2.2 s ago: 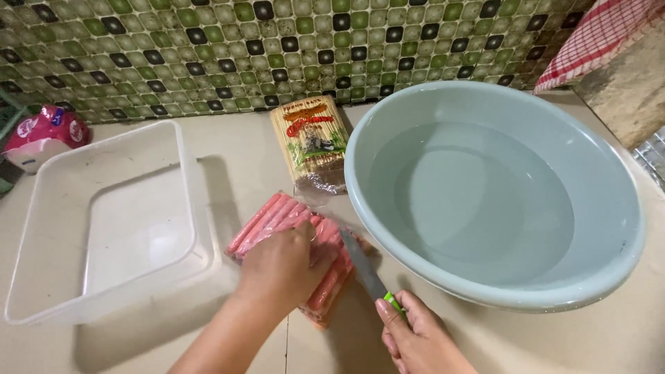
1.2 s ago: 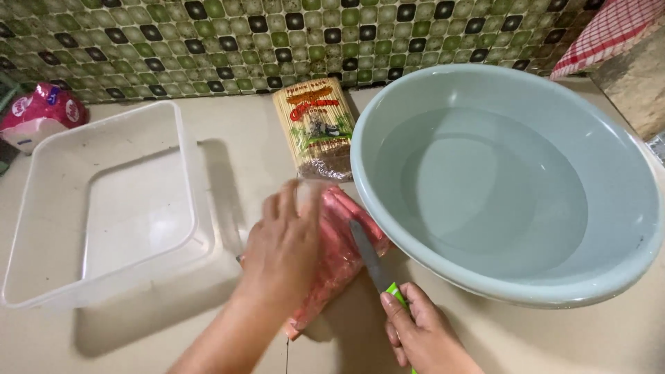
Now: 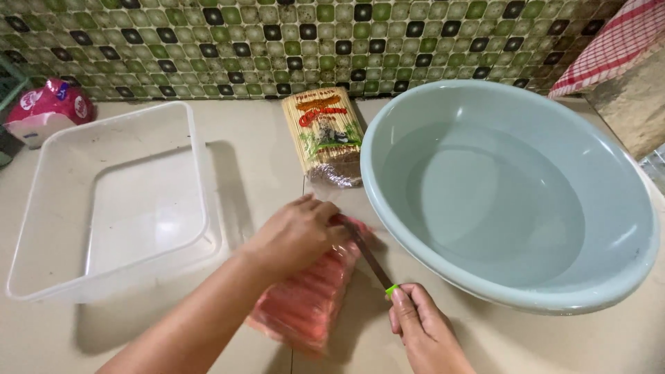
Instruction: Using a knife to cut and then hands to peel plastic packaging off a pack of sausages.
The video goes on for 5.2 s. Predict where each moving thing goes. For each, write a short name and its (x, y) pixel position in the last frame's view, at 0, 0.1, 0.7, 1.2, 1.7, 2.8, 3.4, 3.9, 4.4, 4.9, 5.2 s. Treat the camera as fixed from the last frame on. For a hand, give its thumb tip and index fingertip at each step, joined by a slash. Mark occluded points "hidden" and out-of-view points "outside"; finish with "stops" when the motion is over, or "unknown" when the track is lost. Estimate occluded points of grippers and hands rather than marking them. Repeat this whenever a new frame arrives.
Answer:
plastic-wrapped pack of pink sausages: (309, 278) (297, 282) (292, 284) (295, 285) (295, 287) (296, 288) (298, 289) (307, 292) stops
knife with green patterned handle: (389, 287) (383, 290) (379, 305) (376, 296) (357, 281) (363, 270) (370, 273) (366, 269) (369, 270) (363, 275) (362, 267)
left hand: (338, 243)/(343, 236) (327, 236)/(320, 231) (320, 253)/(331, 241) (321, 250)/(329, 261) (325, 247)/(325, 260) (328, 248)/(323, 256) (323, 249)/(322, 256) (338, 254)/(338, 247) (336, 241)/(342, 254) (339, 245)/(340, 261) (328, 249)/(341, 263)
right hand: (398, 291)/(388, 308) (386, 300)/(390, 312) (384, 321)/(386, 299) (383, 315)/(383, 288) (364, 300)/(368, 269) (369, 283)/(364, 261) (376, 284)/(373, 259) (370, 284)/(371, 255) (372, 286)/(374, 257) (371, 290)/(369, 261) (373, 281)/(365, 251)

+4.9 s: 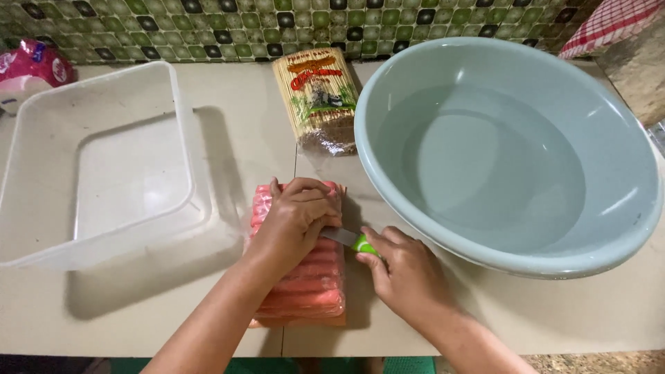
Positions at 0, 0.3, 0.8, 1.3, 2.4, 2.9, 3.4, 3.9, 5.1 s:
plastic-wrapped pack of pink sausages: (297, 252) (300, 255) (302, 256) (298, 251) (304, 247) (309, 242) (311, 240) (306, 230) (317, 235)
knife with green patterned handle: (356, 242) (355, 235) (353, 223) (359, 225) (390, 250) (386, 238) stops
left hand: (332, 211)/(332, 228) (320, 216)/(334, 229) (325, 209)/(338, 223) (319, 188)/(329, 197) (310, 150)/(307, 166) (312, 175)/(304, 171) (277, 166)/(287, 172) (287, 149)/(274, 167) (321, 188)/(309, 174)
right hand: (363, 256)/(362, 228) (366, 248)/(359, 218) (372, 240)/(358, 211) (363, 240)/(364, 219) (401, 273)/(410, 237) (348, 277)/(346, 234) (301, 317)/(275, 248) (312, 299)/(285, 243) (338, 308)/(321, 268)

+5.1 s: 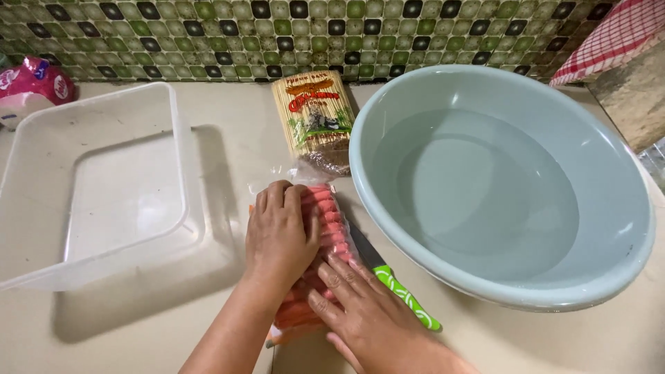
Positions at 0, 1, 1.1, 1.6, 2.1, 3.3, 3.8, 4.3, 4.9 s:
plastic-wrapped pack of pink sausages: (309, 260) (305, 258) (305, 259) (305, 255) (307, 260) (309, 305) (308, 304) (319, 296) (317, 297)
left hand: (314, 211)/(302, 197) (248, 194)/(256, 205) (243, 200)/(251, 206) (251, 216)/(252, 242) (265, 214)/(262, 225) (288, 229)/(296, 229) (282, 229)/(292, 230) (278, 228)/(289, 237) (285, 226)/(291, 229)
right hand: (329, 336)/(312, 294) (329, 335)/(306, 288) (331, 336)/(308, 290) (322, 317)/(309, 287) (289, 226)/(278, 179) (298, 233)/(300, 226) (305, 214)/(314, 220) (314, 184)/(330, 209) (325, 217)/(321, 226)

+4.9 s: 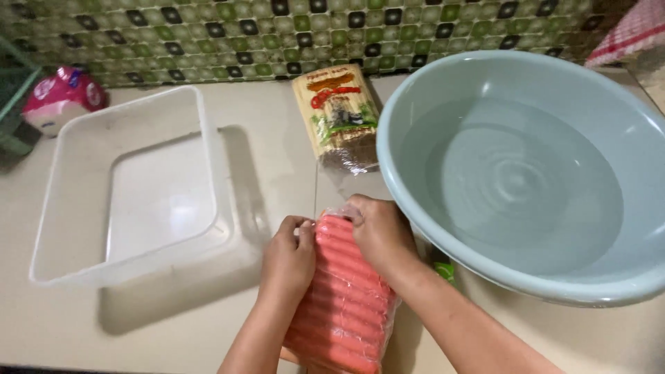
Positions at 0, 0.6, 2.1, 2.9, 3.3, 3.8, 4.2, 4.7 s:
plastic-wrapped pack of pink sausages: (341, 294) (336, 298) (309, 269) (309, 259) (306, 263) (297, 238) (302, 242) (298, 277)
left hand: (307, 224)/(312, 227) (351, 246)/(318, 243) (257, 168)/(285, 187) (275, 190)/(267, 207) (283, 207)/(290, 215) (250, 215)/(284, 200) (302, 304)/(304, 221) (261, 321)/(281, 262)
right hand: (346, 214)/(342, 223) (352, 195)/(346, 201) (336, 163)/(280, 210) (337, 191)/(345, 201) (340, 204)/(347, 210) (353, 185)/(345, 197) (349, 196)/(321, 185) (375, 310)/(388, 227)

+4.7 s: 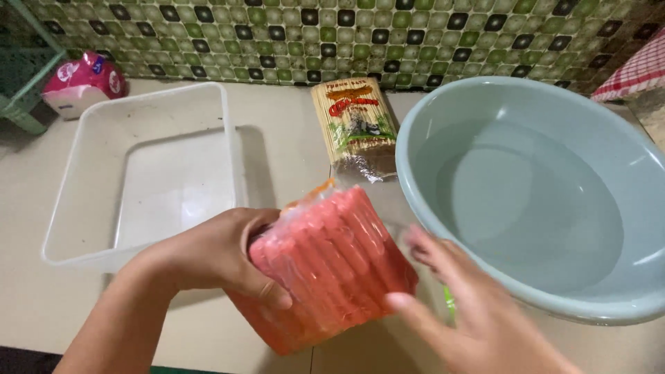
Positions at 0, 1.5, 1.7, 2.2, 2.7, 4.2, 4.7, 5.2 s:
plastic-wrapped pack of pink sausages: (320, 268) (311, 255) (315, 248) (306, 248) (334, 234) (321, 256) stops
left hand: (286, 305)/(302, 254) (304, 285)/(279, 227) (323, 281)/(286, 222) (310, 269)/(264, 213) (210, 151)/(277, 163) (303, 216)/(282, 211) (354, 310)/(349, 211) (351, 312)/(349, 213)
right hand: (392, 305)/(406, 229) (331, 284)/(368, 218) (337, 274)/(376, 216) (317, 273)/(371, 214) (400, 180)/(389, 167) (352, 261)/(370, 215) (348, 234)/(372, 217) (344, 233)/(374, 219)

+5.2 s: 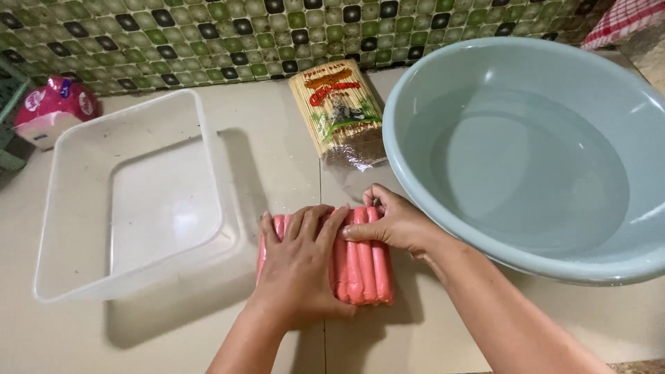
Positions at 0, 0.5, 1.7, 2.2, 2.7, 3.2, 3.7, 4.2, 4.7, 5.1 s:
plastic-wrapped pack of pink sausages: (325, 256) (322, 248) (324, 244) (323, 251) (337, 241) (438, 149) (488, 164) (498, 127) (513, 101) (562, 85)
left hand: (360, 310)/(345, 210) (366, 301)/(343, 202) (367, 294)/(341, 198) (275, 236)/(248, 244) (234, 211)/(277, 198) (335, 90)/(372, 111) (432, 35)/(463, 69) (383, 84)/(411, 101) outside/(475, 52) (469, 96)/(484, 104)
right hand: (343, 230)/(372, 212) (369, 298)/(364, 223) (386, 283)/(366, 215) (352, 241)/(354, 233) (366, 242)/(375, 184) (552, 90)/(485, 92) (607, 70)/(504, 87) (586, 50)/(517, 69) (595, 49)/(541, 64) (664, 39)/(612, 42)

